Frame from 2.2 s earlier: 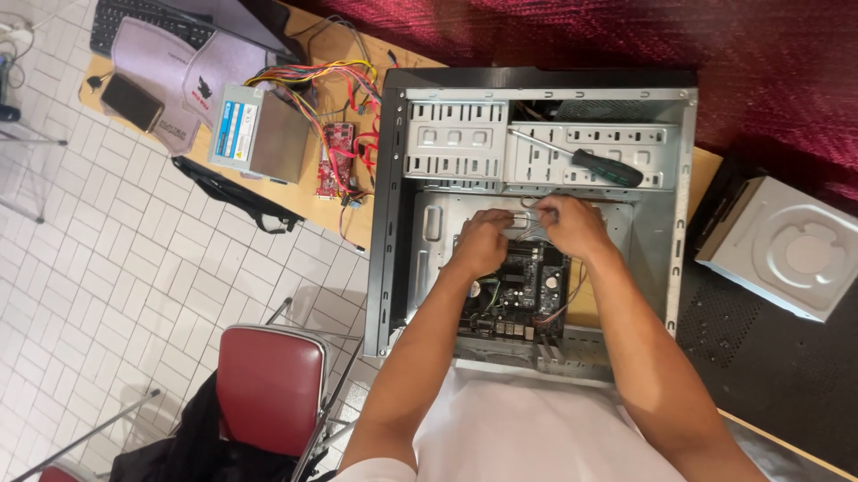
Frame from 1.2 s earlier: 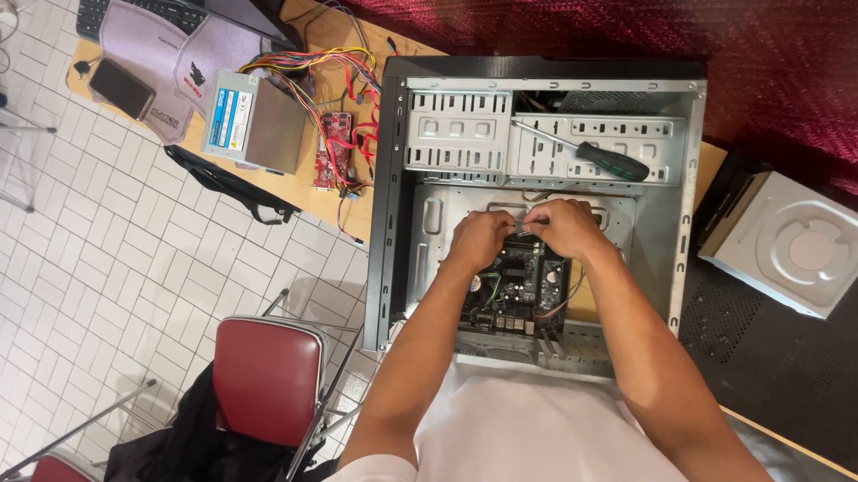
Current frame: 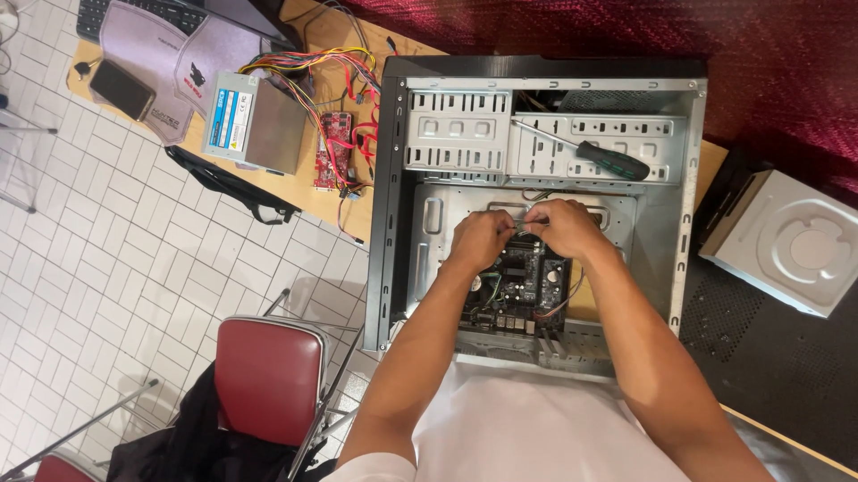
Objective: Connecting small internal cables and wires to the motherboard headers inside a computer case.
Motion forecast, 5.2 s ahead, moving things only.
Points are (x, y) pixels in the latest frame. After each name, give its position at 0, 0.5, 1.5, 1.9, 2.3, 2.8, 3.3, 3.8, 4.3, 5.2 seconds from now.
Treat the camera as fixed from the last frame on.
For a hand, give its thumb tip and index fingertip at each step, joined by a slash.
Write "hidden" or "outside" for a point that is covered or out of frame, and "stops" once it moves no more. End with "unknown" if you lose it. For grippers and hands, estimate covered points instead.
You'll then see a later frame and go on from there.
right hand: (528, 227)/(525, 224) (528, 233)/(524, 233) (527, 236)/(525, 239) (525, 238)/(523, 243) (526, 237)/(523, 241) (527, 236)/(523, 240) (528, 241)/(531, 227) (525, 238)/(538, 220) (523, 241)/(535, 220) (525, 237)/(523, 235)

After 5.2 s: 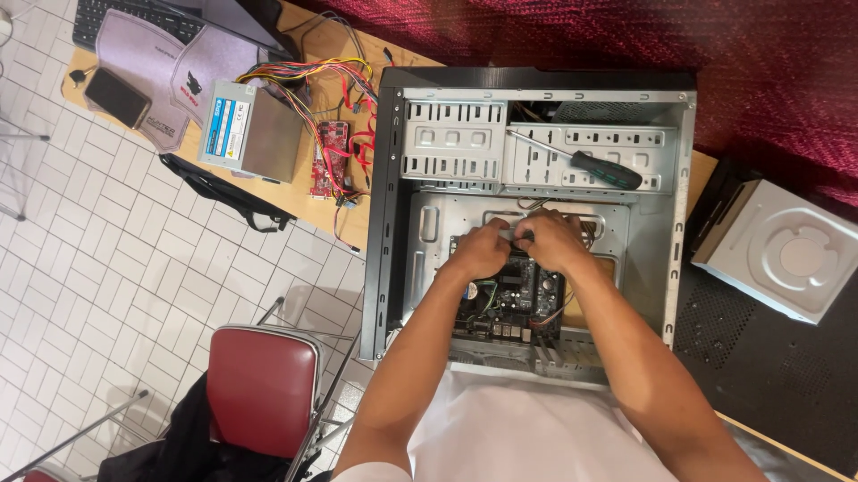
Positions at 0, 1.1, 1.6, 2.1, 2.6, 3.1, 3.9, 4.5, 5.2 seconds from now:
right hand: (520, 245)/(517, 243) (521, 250)/(526, 230) (520, 248)/(528, 231) stops

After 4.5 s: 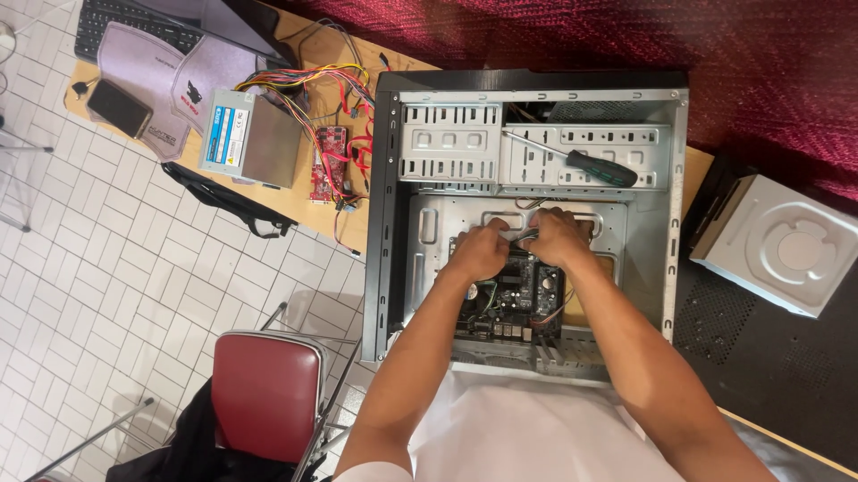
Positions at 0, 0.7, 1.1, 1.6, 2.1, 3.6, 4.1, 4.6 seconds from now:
thin front-panel wires with small connectors: (519, 238) (519, 238) (518, 238) (519, 237) (516, 240) hidden (520, 240) (537, 237)

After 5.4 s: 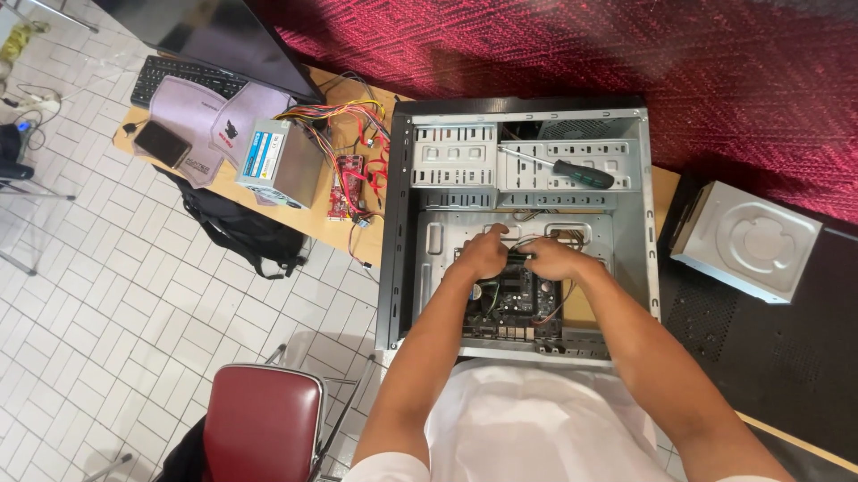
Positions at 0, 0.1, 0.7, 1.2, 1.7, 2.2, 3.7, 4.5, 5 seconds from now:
thin front-panel wires with small connectors: (519, 250) (518, 251) (516, 249) (516, 251) (515, 251) (515, 250) (527, 240) (531, 237) (533, 235)
left hand: (500, 250)/(505, 233) (501, 250)/(504, 233) (501, 250)/(504, 233) (501, 251)/(505, 234) (501, 255)/(504, 236) (501, 253)/(504, 234) (508, 259)/(511, 243) (509, 260)/(520, 247) (512, 262)/(523, 241)
right hand: (528, 262)/(519, 256) (527, 262)/(520, 257) (520, 262)/(519, 265) (517, 263)/(519, 262) (518, 262)/(516, 258) (521, 261)/(519, 261) (543, 234)/(533, 231) (542, 233)/(535, 226) (542, 241)/(538, 225)

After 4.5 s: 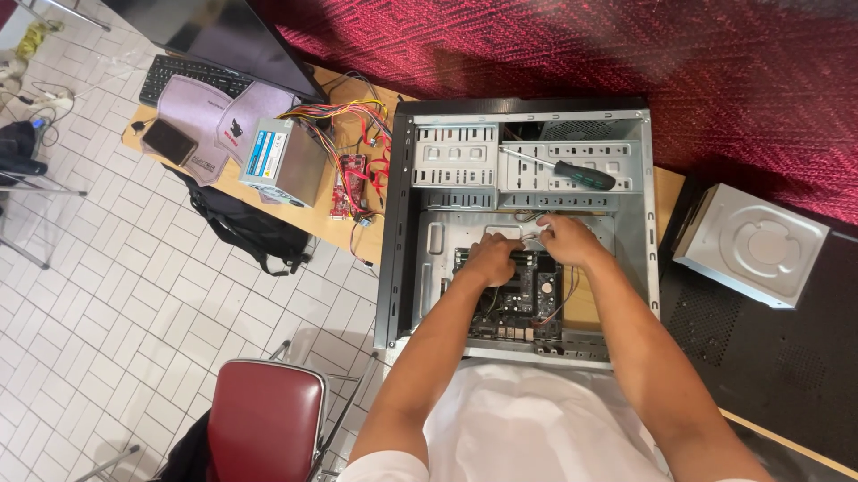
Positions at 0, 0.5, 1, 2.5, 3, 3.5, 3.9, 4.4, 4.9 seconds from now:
thin front-panel wires with small connectors: (532, 237) (535, 236) (528, 237) (527, 235) (525, 246) stops
left hand: (510, 260)/(522, 247) (513, 262)/(525, 241) (518, 263)/(521, 240) (518, 263)/(519, 240) (518, 258)/(520, 238) (518, 254)/(520, 236) (518, 254)/(516, 232) stops
right hand: (544, 234)/(537, 226) (543, 241)/(540, 225) (536, 242)/(532, 225) (542, 245)/(536, 235) (531, 251)/(535, 246) (527, 252)/(527, 248) stops

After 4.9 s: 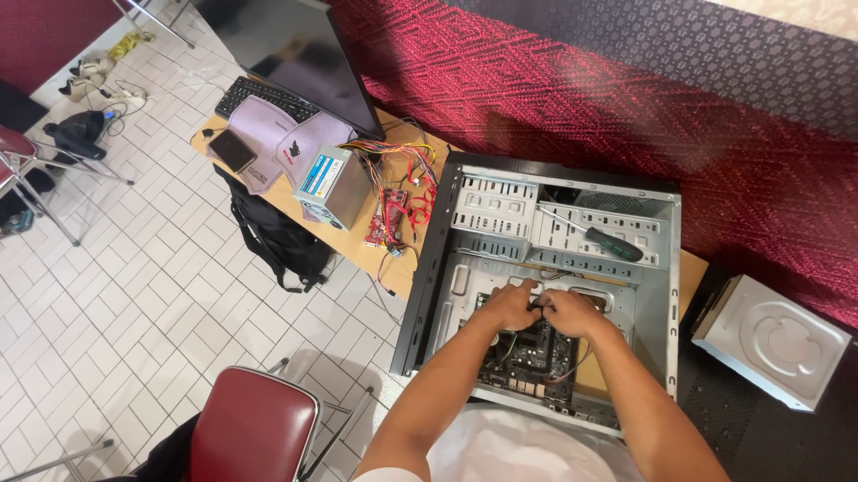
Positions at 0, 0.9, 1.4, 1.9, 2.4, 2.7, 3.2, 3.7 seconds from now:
left hand: (537, 311)/(533, 287) (535, 312)/(532, 288) (518, 310)/(529, 293) (488, 281)/(477, 277) (492, 281)/(473, 281) (491, 280)/(475, 280) (474, 299)/(477, 304) (477, 303)/(475, 304)
right hand: (545, 309)/(541, 305) (546, 309)/(541, 306) (552, 305)/(547, 300) (560, 310)/(558, 313) (557, 318)/(553, 324) stops

